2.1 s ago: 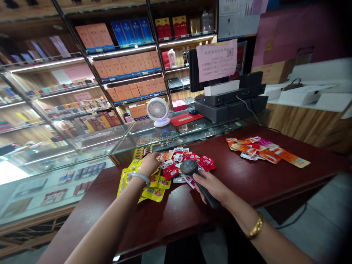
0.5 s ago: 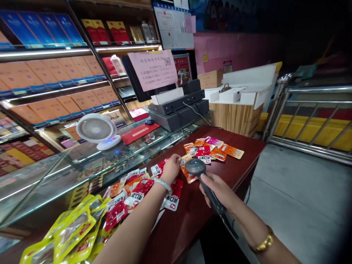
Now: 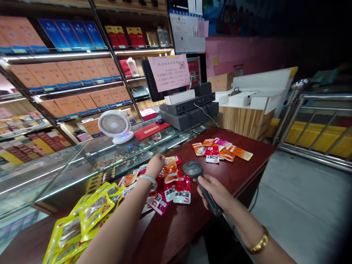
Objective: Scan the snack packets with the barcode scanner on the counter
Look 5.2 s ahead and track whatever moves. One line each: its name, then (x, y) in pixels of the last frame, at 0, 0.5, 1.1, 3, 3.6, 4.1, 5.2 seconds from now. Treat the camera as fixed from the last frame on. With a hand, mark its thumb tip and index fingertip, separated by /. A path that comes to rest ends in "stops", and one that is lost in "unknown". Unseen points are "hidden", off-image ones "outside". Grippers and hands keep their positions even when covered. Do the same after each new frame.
gray barcode scanner: (201, 183) (215, 173) (222, 168) (218, 174) (219, 175) (209, 186) (212, 188)
orange snack packet: (198, 148) (198, 148) (205, 145) (200, 146) (188, 159) (182, 162) (186, 161)
left hand: (164, 158)/(165, 162) (189, 155)/(185, 157) (202, 145)/(199, 147) (198, 150)/(195, 151) (185, 155)/(182, 155) (178, 167)/(180, 166) (180, 166)/(183, 164)
right hand: (199, 176)/(199, 183) (213, 166)/(210, 172) (222, 159)/(217, 166) (217, 165)/(212, 171) (219, 167)/(213, 173) (208, 179)/(205, 186) (211, 180)/(206, 187)

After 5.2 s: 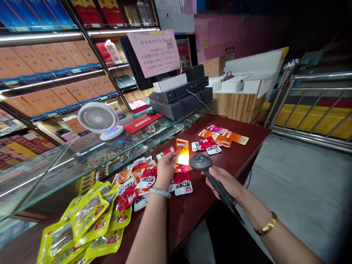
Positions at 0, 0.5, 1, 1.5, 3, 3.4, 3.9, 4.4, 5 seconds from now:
gray barcode scanner: (210, 176) (210, 175) (216, 173) (219, 170) (214, 172) (214, 174) (215, 173) (233, 168) (234, 165)
red and white snack packet: (200, 146) (200, 146) (200, 146) (196, 145) (186, 158) (185, 160) (183, 162) hidden hidden
red and white snack packet: (211, 146) (211, 146) (211, 146) (211, 146) (211, 146) (211, 146) (211, 146) (211, 146) (208, 158)
orange snack packet: (182, 152) (175, 157) hidden hidden hidden hidden hidden hidden hidden
left hand: (176, 158)/(178, 155) (169, 161)/(170, 159) (190, 152)/(186, 154) (194, 148)/(190, 148) (189, 164)/(183, 156) (189, 165)/(184, 155) (184, 167)/(179, 157) (211, 150)/(200, 150) (208, 158)/(201, 154)
right hand: (209, 168)/(205, 175) (211, 167)/(205, 172) (217, 166)/(211, 171) (221, 162)/(212, 166) (215, 163)/(209, 168) (214, 165)/(209, 171) (215, 165)/(210, 170) (231, 160)/(228, 167) (233, 158)/(230, 166)

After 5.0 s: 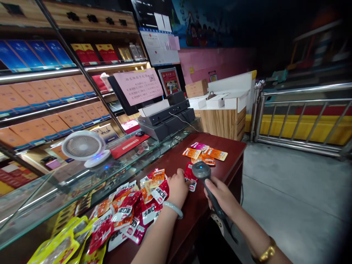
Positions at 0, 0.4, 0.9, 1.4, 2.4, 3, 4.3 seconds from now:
gray barcode scanner: (208, 186) (198, 196) (183, 199) (205, 181) (203, 189) (186, 203) (215, 193)
red and white snack packet: (190, 178) (181, 186) (157, 188) hidden hidden hidden hidden
orange snack packet: (191, 153) (191, 153) (191, 153) (194, 153) (184, 171) (160, 185) hidden
left hand: (190, 178)/(183, 174) (180, 186)/(175, 183) (153, 193)/(146, 181) (191, 156)/(190, 149) (185, 177)/(181, 169) (156, 194)/(153, 185) (196, 166)/(186, 164)
right hand: (205, 179)/(206, 187) (195, 188)/(196, 195) (178, 195)/(180, 199) (201, 174)/(201, 180) (200, 182)/(200, 188) (181, 198)/(184, 202) (211, 187)/(211, 189)

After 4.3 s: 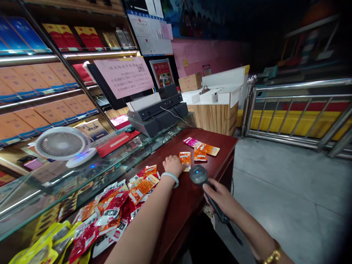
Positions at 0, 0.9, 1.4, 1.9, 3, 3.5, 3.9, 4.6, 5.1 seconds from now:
gray barcode scanner: (206, 190) (186, 201) (186, 185) (208, 178) (203, 193) (198, 195) (194, 187) (200, 178) (198, 179)
magenta snack packet: (192, 142) (192, 142) (192, 142) (192, 142) (192, 142) (192, 142) (192, 142) (194, 142) (182, 153)
orange snack packet: (185, 160) (167, 167) (149, 172) (161, 169) (161, 169) (161, 169) (161, 169) hidden hidden
orange snack packet: (200, 155) (200, 155) (200, 155) (202, 155) (183, 179) (179, 182) (152, 179) (173, 173) (173, 173)
left hand: (187, 163)/(177, 161) (161, 170)/(158, 167) (149, 176)/(147, 170) (201, 151)/(189, 151) (185, 183)/(175, 179) (179, 188)/(173, 182) (146, 185)/(146, 176) (193, 142)/(189, 136) (184, 157)/(180, 148)
right hand: (202, 184)/(202, 186) (182, 195)/(184, 202) (182, 182)/(184, 187) (205, 173)/(203, 176) (200, 186)/(199, 191) (195, 188)/(195, 195) (191, 181)/(192, 188) (196, 172)/(194, 177) (196, 175)/(194, 179)

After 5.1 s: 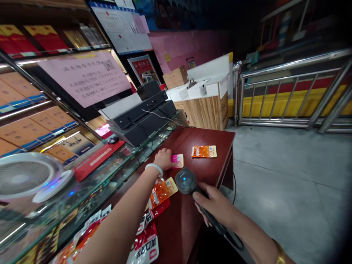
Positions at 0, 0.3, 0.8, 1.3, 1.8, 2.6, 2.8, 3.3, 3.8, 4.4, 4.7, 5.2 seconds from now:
gray barcode scanner: (197, 197) (197, 204) (188, 225) (204, 214) (221, 204) (189, 240) (177, 251) (166, 223) (167, 219) (172, 212) stops
magenta snack packet: (175, 161) (171, 168) (158, 184) (154, 189) (150, 195) (150, 195) (150, 195) (150, 195) (150, 195) (150, 195) (150, 195) (147, 196)
long orange snack packet: (204, 152) (204, 152) (204, 152) (204, 152) (206, 152) (159, 203) (142, 209) (138, 199) (138, 201) (142, 194) (155, 184) (155, 184)
left hand: (178, 164)/(172, 155) (171, 174)/(167, 166) (158, 191)/(155, 179) (177, 174)/(172, 161) (205, 155)/(199, 148) (162, 209)/(154, 196) (148, 215)/(138, 204) (144, 197)/(143, 192) (150, 201)/(148, 193) (154, 197)/(154, 185) (153, 194)/(152, 181) (150, 192)/(140, 189)
right hand: (193, 194)/(191, 196) (192, 201)/(192, 202) (181, 222)/(186, 223) (198, 212)/(198, 211) (215, 200)/(212, 200) (182, 237)/(184, 236) (168, 250)/(173, 245) (161, 214)/(162, 218) (163, 213)/(165, 216) (172, 203)/(168, 210) (173, 204)/(168, 209) (173, 204)/(167, 206)

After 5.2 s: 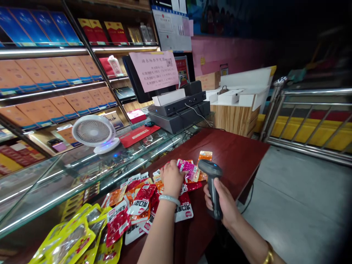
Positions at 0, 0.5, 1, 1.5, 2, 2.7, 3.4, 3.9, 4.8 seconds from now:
magenta snack packet: (188, 169) (188, 164) (204, 154) stops
orange snack packet: hidden hidden (199, 172) (199, 172) (199, 178) (195, 165) (219, 160) stops
orange snack packet: hidden hidden (181, 169) (181, 169) (181, 169) (181, 169) (190, 174) (199, 184) (190, 168)
left hand: (184, 170)/(176, 165) (183, 164)/(175, 162) (192, 169)/(190, 158) (197, 174)/(194, 166) (195, 179)/(189, 172) (191, 169)/(188, 164) (195, 173)/(193, 171) (195, 175)/(192, 170) (184, 162)/(187, 161)

